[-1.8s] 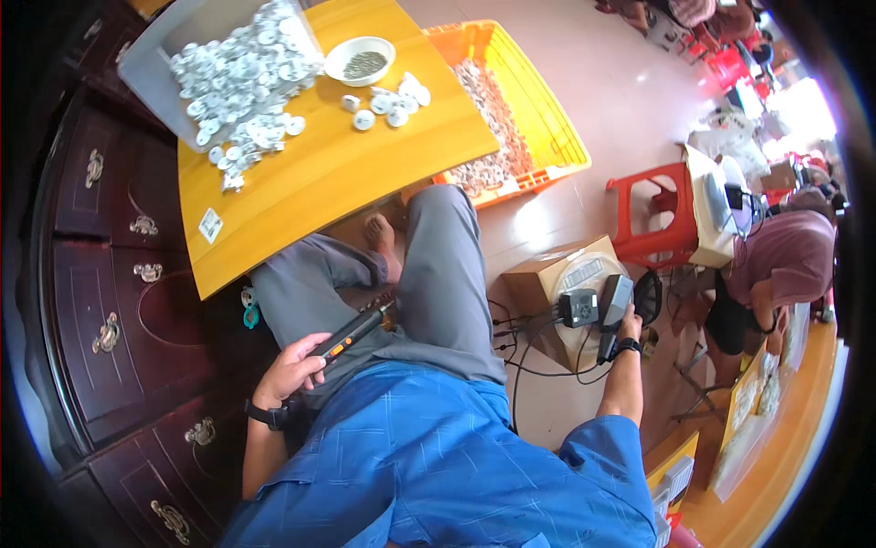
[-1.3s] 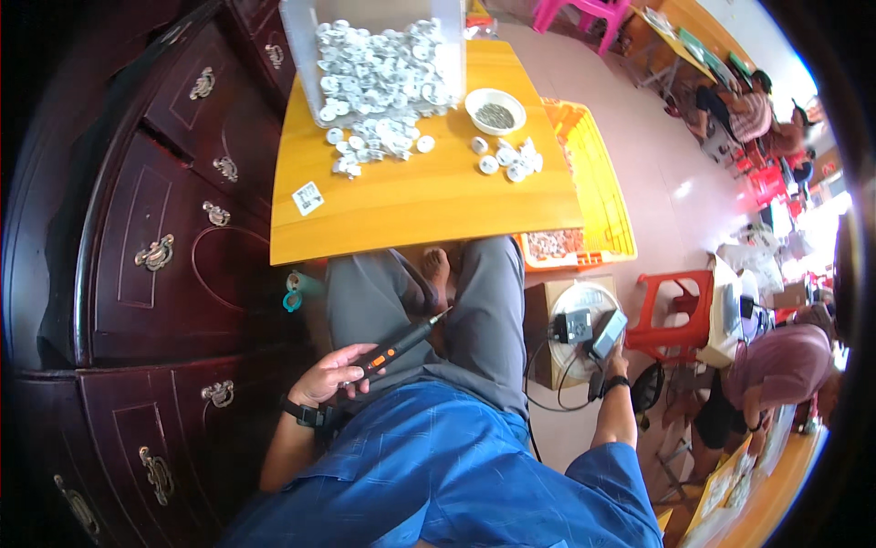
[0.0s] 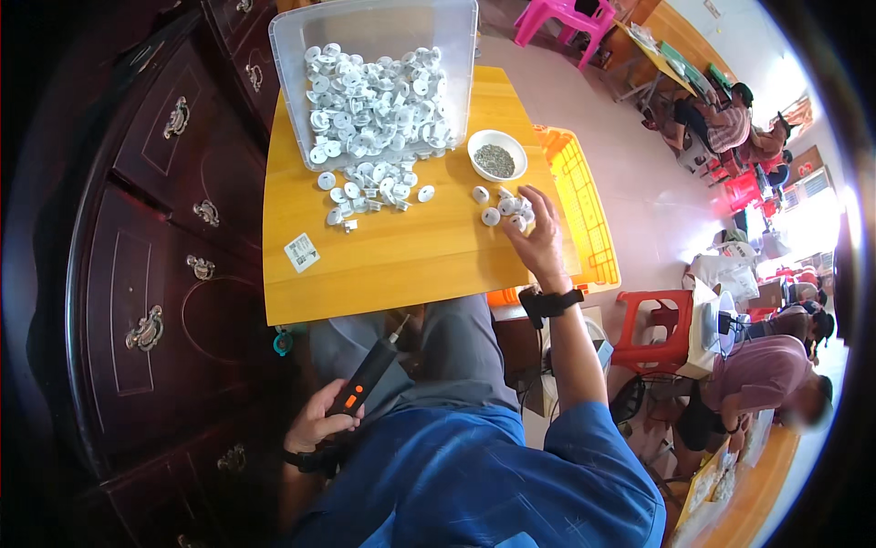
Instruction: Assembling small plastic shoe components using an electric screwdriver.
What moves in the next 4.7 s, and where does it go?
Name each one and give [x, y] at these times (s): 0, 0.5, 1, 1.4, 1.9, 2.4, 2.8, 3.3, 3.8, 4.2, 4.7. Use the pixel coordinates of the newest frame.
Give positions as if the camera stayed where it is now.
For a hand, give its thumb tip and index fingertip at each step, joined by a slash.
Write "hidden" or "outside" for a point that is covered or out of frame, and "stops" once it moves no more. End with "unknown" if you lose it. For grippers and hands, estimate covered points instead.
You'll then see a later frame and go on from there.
black electric screwdriver: [364, 378] [372, 382] [396, 360] [388, 367] [385, 366] [388, 368] [393, 366] [398, 372] [407, 355] stops
left hand: [353, 421]/[363, 393] [363, 430]/[369, 396] [397, 392]/[396, 370] [385, 399]/[388, 377] [386, 400]/[388, 378] [396, 397]/[394, 375] [390, 386]/[393, 366] [398, 387]/[405, 366] [408, 374]/[412, 357] [404, 381]/[410, 365] [415, 373]/[412, 355]
right hand: [508, 220]/[519, 189] [509, 211]/[515, 182] [484, 154]/[482, 151] [486, 158]/[484, 157] [476, 161]/[477, 157] [486, 172]/[494, 179] [450, 245]/[457, 240] [438, 287]/[441, 282] [434, 283]/[437, 280] [432, 288]/[436, 281] [437, 280]/[432, 267]

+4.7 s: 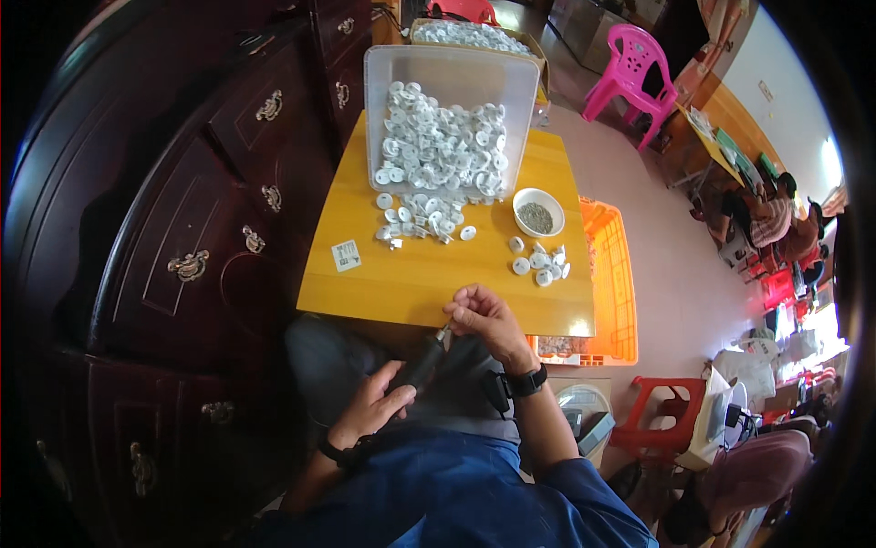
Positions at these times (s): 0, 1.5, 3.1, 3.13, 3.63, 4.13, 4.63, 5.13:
black electric screwdriver: [416, 373] [454, 335] [459, 331] stops
round white plastic shoe component: [520, 266] [506, 280] stops
left hand: [416, 390]/[418, 375] [456, 347]/[453, 347] [462, 342]/[457, 345] [462, 342]/[457, 345] [462, 342]/[458, 345] [457, 340]/[456, 347] stops
right hand: [458, 311]/[457, 300] [501, 281]/[504, 267] [498, 285]/[500, 272] stops

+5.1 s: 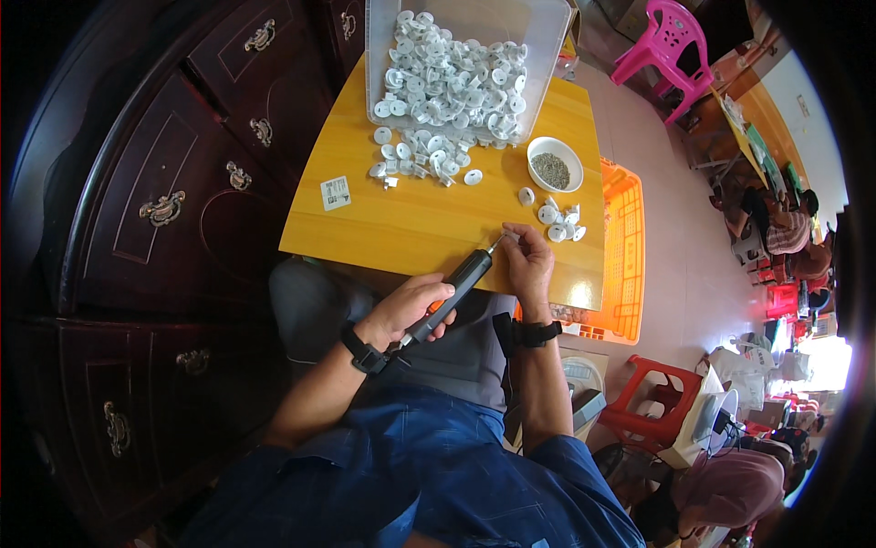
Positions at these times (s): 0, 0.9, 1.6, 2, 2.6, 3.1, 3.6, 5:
black electric screwdriver: [457, 284] [455, 280] [457, 277] [454, 268] [435, 254] [429, 245] stops
round white plastic shoe component: [511, 236] [511, 235] [512, 233] [533, 231] hidden hidden hidden hidden
small bunch of white plastic shoe components: [560, 221] [560, 221] [560, 221] [560, 221] [571, 222] [609, 210] hidden hidden
left hand: [449, 286]/[452, 299] [451, 283]/[453, 291] [455, 280]/[456, 288] [449, 270]/[452, 280] [430, 262]/[434, 268] [425, 251]/[429, 259] [426, 239]/[427, 253] [430, 240]/[432, 251]
right hand: [505, 241]/[506, 227] [506, 241]/[507, 228] [507, 238]/[508, 226] [530, 231]/[530, 224] [521, 214]/[513, 193] [583, 234]/[575, 217] [570, 170]/[564, 160] [512, 168]/[517, 167]

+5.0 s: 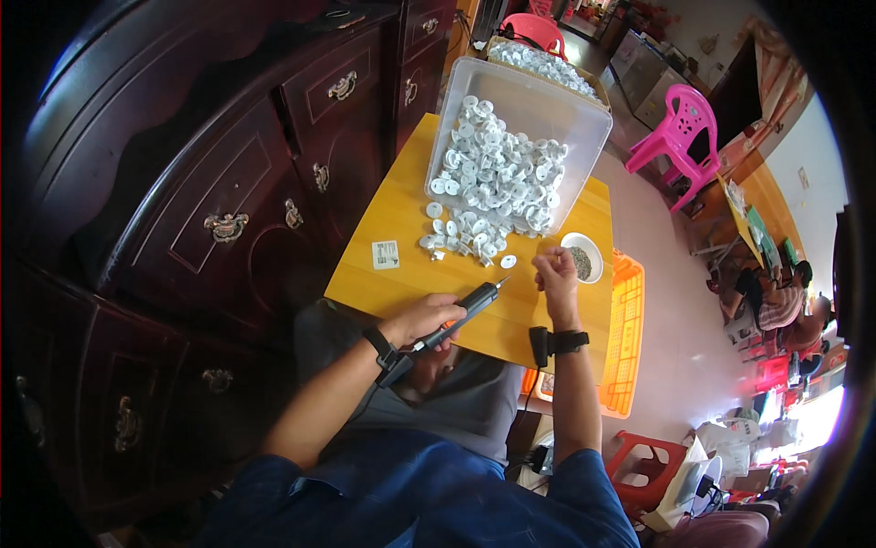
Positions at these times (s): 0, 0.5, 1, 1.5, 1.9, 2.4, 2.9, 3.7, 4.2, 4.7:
right hand: [540, 256]/[544, 254] [513, 263]/[514, 261] [524, 255]/[524, 252] [507, 260]/[511, 251] [509, 262]/[510, 252] [504, 265]/[504, 253] [503, 264]/[502, 254] [501, 269]/[501, 256] stops

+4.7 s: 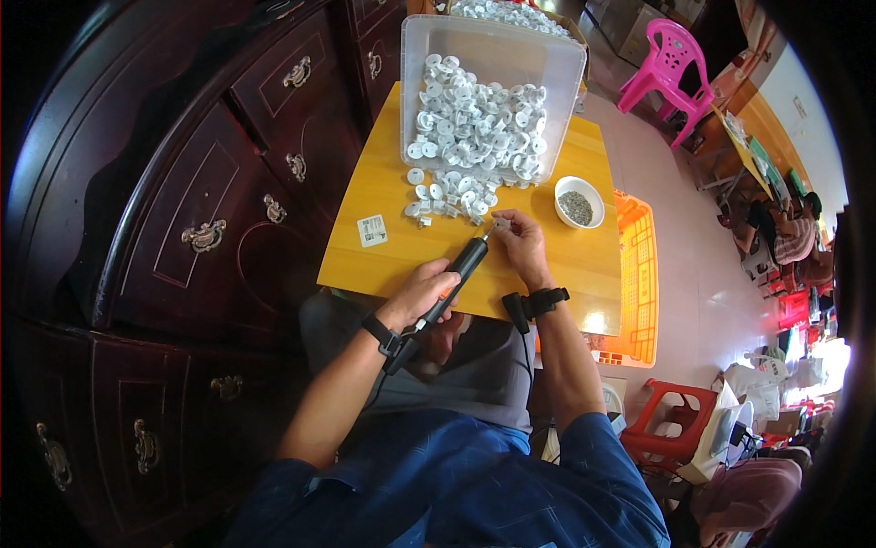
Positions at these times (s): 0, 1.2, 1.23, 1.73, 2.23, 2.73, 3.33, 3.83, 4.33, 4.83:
round white plastic shoe component: [502, 223] [500, 225] [499, 225] [509, 221] [567, 259] stops
right hand: [496, 229]/[493, 215] [494, 229]/[492, 217] [493, 229]/[492, 217] [503, 224]/[502, 210] [570, 248]/[569, 237] [572, 201]/[575, 202] [560, 208]/[563, 207] [564, 203]/[567, 202] [566, 200]/[565, 197] [543, 205]/[543, 207]

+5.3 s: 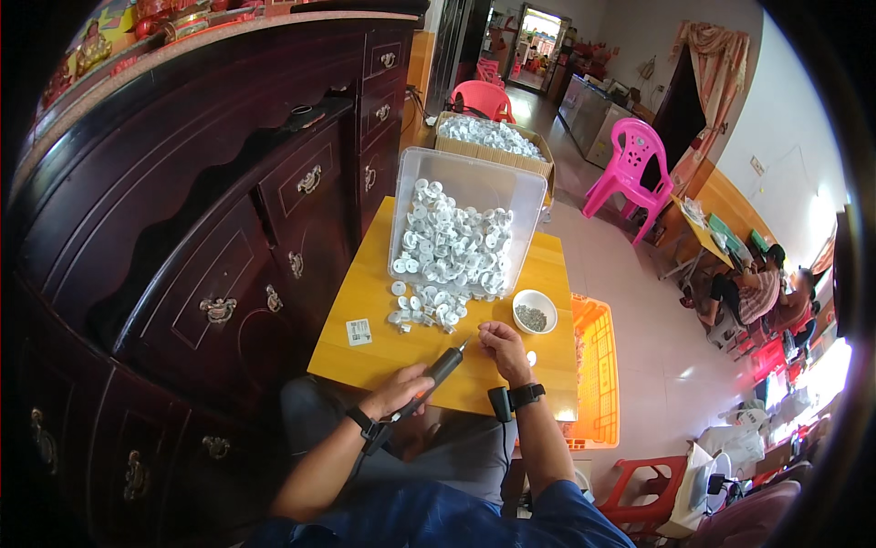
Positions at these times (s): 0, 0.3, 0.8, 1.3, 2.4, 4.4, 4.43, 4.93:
round white plastic shoe component: hidden hidden hidden hidden [454, 323] [479, 329] stops
right hand: [482, 331]/[482, 328] [480, 339]/[480, 332] [478, 342]/[479, 338] [486, 353]/[483, 349] [451, 332]/[454, 326] [472, 331]/[472, 320] stops

